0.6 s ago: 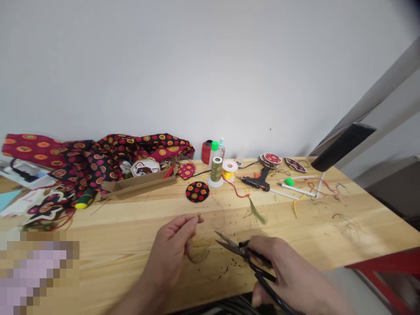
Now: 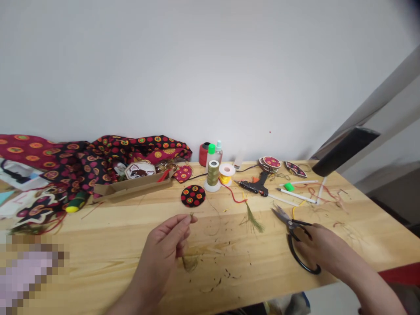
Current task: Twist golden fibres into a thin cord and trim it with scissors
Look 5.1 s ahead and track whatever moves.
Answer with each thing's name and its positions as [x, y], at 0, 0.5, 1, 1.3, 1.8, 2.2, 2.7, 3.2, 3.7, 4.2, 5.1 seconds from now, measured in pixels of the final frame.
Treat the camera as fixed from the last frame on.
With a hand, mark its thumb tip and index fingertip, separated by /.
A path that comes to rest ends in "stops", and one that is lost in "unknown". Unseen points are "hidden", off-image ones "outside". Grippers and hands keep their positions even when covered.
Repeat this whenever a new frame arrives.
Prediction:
bundle of golden fibres: [185, 249] [195, 232] [190, 225] [191, 231] [159, 294] outside [171, 286] [183, 259] [194, 250] [201, 241] [205, 244]
left hand: [190, 218]/[194, 220] [195, 202]/[198, 206] [189, 199]/[189, 202] [192, 202]/[195, 204] [164, 246]/[173, 245] [169, 260]/[178, 258] [178, 241]/[185, 243] [189, 222]/[195, 225] [204, 231]/[209, 234] [201, 236]/[208, 236] [205, 242]/[211, 242]
right hand: [300, 237]/[302, 243] [238, 215]/[236, 222] [211, 230]/[205, 234] [211, 207]/[213, 212] [210, 136]/[210, 148] outside [208, 214]/[212, 226] [210, 217]/[209, 216] [213, 209]/[212, 212] [210, 228]/[205, 243] [222, 213]/[218, 217]

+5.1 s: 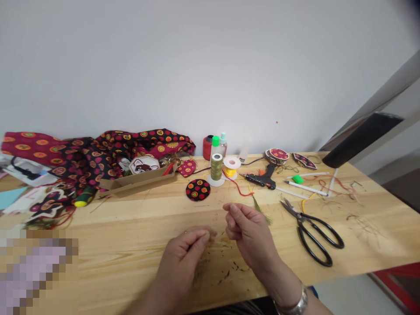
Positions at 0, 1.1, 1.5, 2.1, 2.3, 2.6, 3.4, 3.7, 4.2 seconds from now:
bundle of golden fibres: [211, 236] [207, 231] [207, 234] [213, 237] [212, 241] [211, 241] [207, 250] [206, 250] [207, 240]
left hand: [211, 235]/[217, 234] [212, 222]/[216, 221] [211, 223]/[216, 218] [216, 235]/[223, 243] [219, 239]/[224, 238] [218, 240]/[226, 239] [212, 229]/[221, 229] [212, 232]/[217, 226] [211, 230]/[213, 221]
right hand: [229, 205]/[224, 209] [203, 235]/[201, 250] [202, 237]/[201, 257] [213, 241]/[211, 229] [214, 243]/[212, 234] [211, 238]/[214, 239] [213, 221]/[222, 231] [214, 223]/[220, 232] [215, 225]/[221, 234]

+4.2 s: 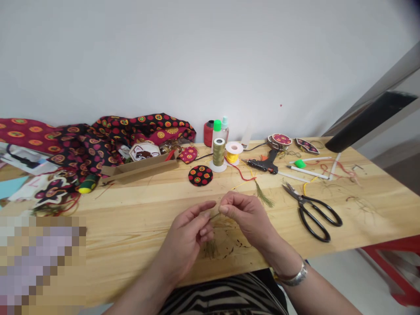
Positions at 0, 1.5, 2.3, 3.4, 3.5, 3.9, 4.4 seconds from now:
bundle of golden fibres: [211, 220] [212, 218] [214, 215] [216, 214] stops
left hand: [215, 211]/[216, 203] [203, 220]/[208, 198] [208, 216]/[220, 212] [209, 212]/[216, 217] [210, 213]/[217, 216] [211, 215]/[220, 215] [213, 216]/[221, 218]
right hand: [219, 206]/[225, 215] [216, 215]/[219, 215] [218, 215]/[219, 217] [220, 209]/[221, 213] stops

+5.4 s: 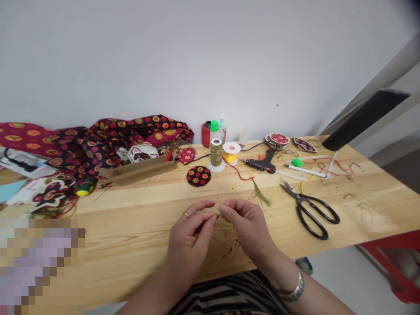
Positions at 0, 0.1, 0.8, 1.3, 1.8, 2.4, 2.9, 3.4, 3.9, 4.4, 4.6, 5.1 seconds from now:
left hand: [212, 218]/[219, 218] [212, 219]/[220, 218] [212, 219]/[221, 217] [213, 221]/[222, 219] [217, 222]/[227, 220] [208, 210]/[216, 205] [212, 213]/[216, 210] [209, 212]/[210, 209] [208, 209]/[212, 215] [209, 206]/[210, 214] stops
right hand: [219, 208]/[220, 213] [220, 207]/[220, 213] [219, 208]/[220, 214] [220, 209]/[219, 213] [222, 208]/[223, 212] [227, 197]/[227, 203] [219, 201]/[220, 207] [219, 202]/[219, 209] [218, 203]/[219, 210] [215, 209]/[214, 216] [215, 211]/[213, 217] [215, 212]/[212, 219]

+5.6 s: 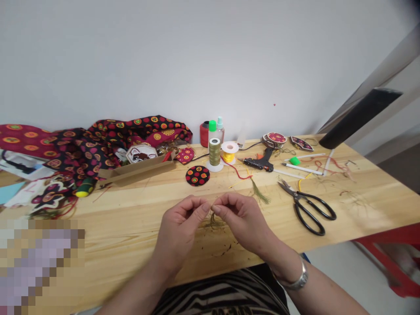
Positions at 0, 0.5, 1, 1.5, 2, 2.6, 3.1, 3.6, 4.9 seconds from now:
bundle of golden fibres: [212, 218] [213, 218] [212, 218] [213, 217] [214, 217] [214, 213] [215, 210] [214, 205] [203, 202]
left hand: [209, 205]/[211, 211] [210, 204]/[212, 209] [210, 204]/[212, 209] [205, 202]/[210, 199] [196, 197]/[207, 196] [212, 205]/[218, 196] [215, 206]/[221, 209] [213, 210]/[217, 214] [204, 203]/[208, 202]
right hand: [214, 207]/[213, 213] [215, 208]/[211, 213] [214, 209]/[210, 214] [215, 205]/[213, 210] [214, 204]/[212, 209] [216, 200]/[214, 204] [216, 200]/[214, 205] [220, 196]/[216, 198] [208, 206]/[212, 213]

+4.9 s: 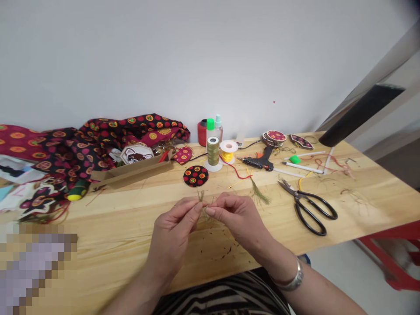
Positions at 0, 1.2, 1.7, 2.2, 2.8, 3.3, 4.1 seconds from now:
bundle of golden fibres: [201, 205] [207, 210] [210, 212] [211, 210] [211, 216] [227, 199] [215, 203]
left hand: [202, 206]/[206, 204] [208, 212]/[212, 213] [213, 212]/[218, 217] [213, 213]/[217, 223] [215, 216]/[217, 230] [216, 215]/[219, 223] [221, 205]/[227, 197]
right hand: [206, 210]/[211, 217] [209, 214]/[213, 212] [210, 210]/[214, 213] [214, 204]/[213, 202] [211, 212]/[217, 214] [240, 174]/[243, 181] [214, 197]/[218, 202]

